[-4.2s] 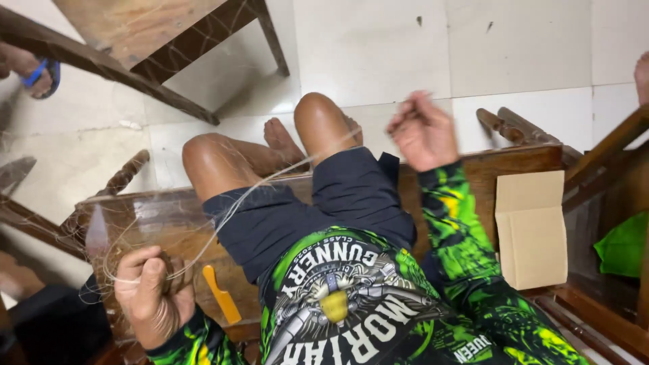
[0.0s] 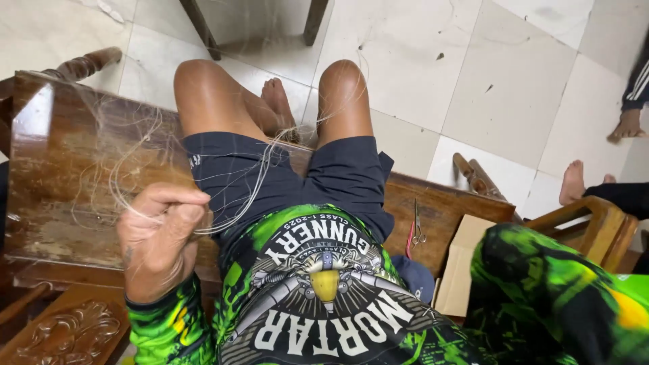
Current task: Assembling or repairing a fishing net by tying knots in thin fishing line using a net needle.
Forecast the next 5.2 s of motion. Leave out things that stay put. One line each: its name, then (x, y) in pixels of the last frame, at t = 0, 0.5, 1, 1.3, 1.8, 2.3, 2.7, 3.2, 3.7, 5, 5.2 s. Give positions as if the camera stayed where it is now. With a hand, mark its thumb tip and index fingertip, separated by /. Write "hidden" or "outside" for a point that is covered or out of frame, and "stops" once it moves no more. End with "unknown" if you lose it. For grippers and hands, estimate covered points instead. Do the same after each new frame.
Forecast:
clear nylon fishing net with edge line: (208, 182) (196, 186) (211, 180) (203, 190) (209, 184) (260, 188) (248, 176) (251, 169) (280, 159) (361, 109) (361, 109)
left hand: (194, 208)/(201, 200) (203, 203)/(211, 191) (184, 207)/(182, 199) (170, 226)/(177, 218) (111, 270)/(121, 269) (97, 211)/(103, 200) (24, 213)/(61, 201) (43, 179)/(80, 187) (84, 144)/(117, 146) (210, 206)/(205, 185) (199, 194)/(185, 178)

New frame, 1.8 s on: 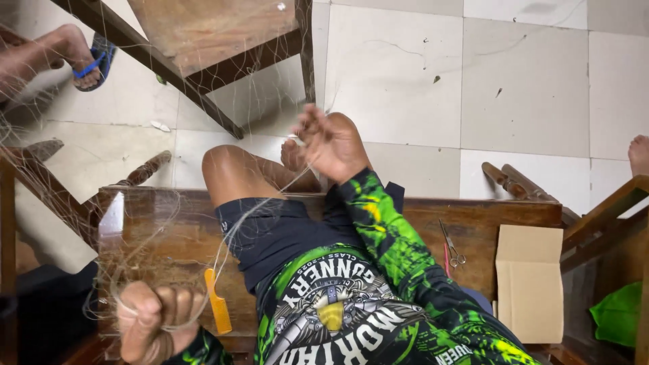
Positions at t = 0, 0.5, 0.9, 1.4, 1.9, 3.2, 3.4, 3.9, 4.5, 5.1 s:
clear nylon fishing net with edge line: (218, 238) (257, 233) (249, 226) (256, 220) (281, 206) (336, 150) (336, 150) (338, 195) (291, 156) (258, 177)
left hand: (150, 316)/(156, 314) (142, 274)/(145, 265) (96, 283)/(118, 270) (108, 257)/(131, 258) (133, 227)/(153, 223) (247, 260)/(241, 243) (234, 251)/(222, 239) (299, 162)/(309, 140) (284, 150)/(270, 133) (281, 246)/(279, 224)
right hand: (317, 118)/(308, 110) (458, 160)/(439, 163) (422, 183)/(417, 179) (420, 188)/(416, 185) (445, 166)/(442, 169) (415, 208)/(443, 163) (414, 208)/(442, 163) (393, 220)/(420, 176) (388, 221)/(413, 181) (317, 196)/(310, 146)

